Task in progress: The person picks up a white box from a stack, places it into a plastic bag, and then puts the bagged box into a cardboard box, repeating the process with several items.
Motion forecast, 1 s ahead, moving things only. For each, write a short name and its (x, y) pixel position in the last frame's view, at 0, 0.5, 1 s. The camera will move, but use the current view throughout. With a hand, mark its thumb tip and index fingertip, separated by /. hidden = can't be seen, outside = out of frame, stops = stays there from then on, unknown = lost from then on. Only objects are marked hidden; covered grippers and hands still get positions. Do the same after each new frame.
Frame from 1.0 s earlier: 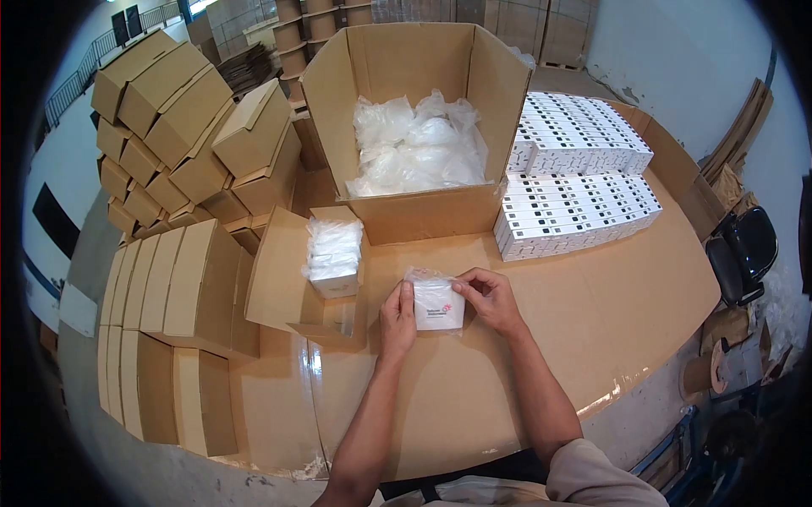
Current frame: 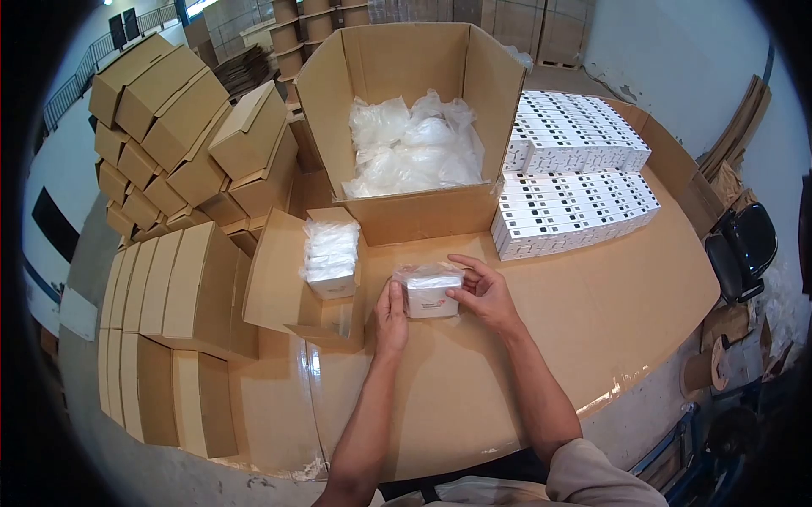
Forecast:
left hand: (393, 282)/(409, 272) (429, 296)/(426, 283) (426, 290)/(422, 290)
right hand: (449, 291)/(450, 258) (448, 293)/(445, 282) (454, 285)/(463, 290)

